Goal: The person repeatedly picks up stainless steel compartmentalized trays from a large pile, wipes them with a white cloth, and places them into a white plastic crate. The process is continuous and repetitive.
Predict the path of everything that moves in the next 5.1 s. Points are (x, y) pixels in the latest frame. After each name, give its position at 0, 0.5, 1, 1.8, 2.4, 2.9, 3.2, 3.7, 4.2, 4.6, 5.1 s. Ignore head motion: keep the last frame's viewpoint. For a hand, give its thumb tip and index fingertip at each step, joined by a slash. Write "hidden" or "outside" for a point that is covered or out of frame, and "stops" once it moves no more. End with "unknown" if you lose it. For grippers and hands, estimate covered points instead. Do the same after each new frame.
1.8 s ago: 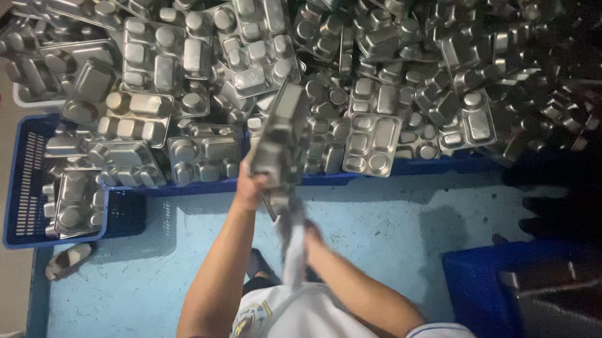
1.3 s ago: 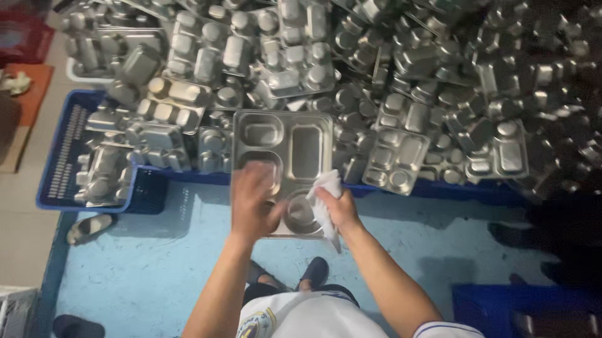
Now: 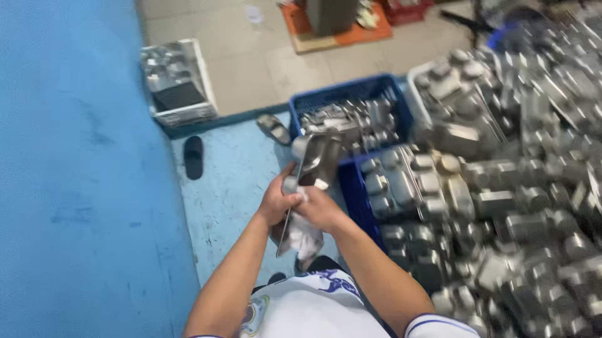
stainless steel compartment tray: (309, 183) (204, 86) (116, 36) (97, 29) outside outside (115, 15) (140, 28) (133, 2) stops
white wiping cloth: (305, 230) (262, 117) (198, 125) (234, 126) (198, 105) (210, 96) (217, 86) (221, 103) (221, 90) (204, 95) (207, 90)
left hand: (299, 193)/(298, 164) (198, 133)/(214, 117) (168, 106)/(157, 83) (149, 111)/(141, 100) (123, 84)/(97, 74) (111, 104)/(127, 90) (137, 103)/(142, 107) (164, 107)/(168, 111) (167, 105)/(151, 109) (180, 104)/(168, 103) (189, 91)/(181, 87)
right hand: (292, 201)/(287, 195) (260, 139)/(256, 126) (193, 151)/(184, 147) (218, 115)/(218, 119) (194, 99)/(182, 104) (189, 74)/(191, 79) (203, 64)/(210, 72) (210, 93)/(217, 97) (210, 81)/(217, 88) (196, 85)/(201, 89) (201, 81)/(205, 79)

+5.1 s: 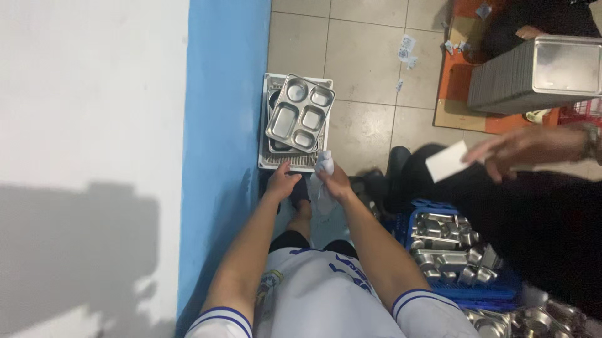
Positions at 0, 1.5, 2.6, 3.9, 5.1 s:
white wiping cloth: (323, 183) outside outside outside outside
left hand: (300, 176)/(288, 162) outside outside outside outside
right hand: (319, 172)/(322, 165) outside outside outside outside

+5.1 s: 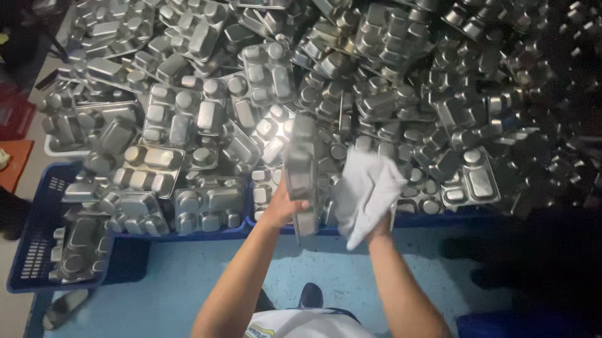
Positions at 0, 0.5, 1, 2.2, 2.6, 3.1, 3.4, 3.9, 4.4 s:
white wiping cloth: (367, 192) (291, 180) (246, 214) (257, 160) (291, 164) (305, 194) (335, 142) (310, 121) (251, 218)
stainless steel compartment tray: (303, 178) (283, 209) (225, 142) (240, 121) (259, 137) (246, 139) (253, 140) (252, 143) (241, 131)
left hand: (303, 205)/(299, 159) (273, 201)/(286, 169) (215, 165)/(226, 136) (249, 133)/(236, 102) (240, 147)/(259, 142) (218, 147)/(243, 142) (229, 159)/(251, 137) (238, 192)/(263, 149) (230, 139)/(239, 121)
right hand: (360, 194)/(364, 170) (287, 208)/(302, 174) (243, 215)/(257, 190) (256, 175)/(261, 162) (285, 154)/(285, 146) (312, 178)/(311, 177) (346, 139)/(333, 135) (313, 131)/(316, 126) (292, 161)/(286, 158)

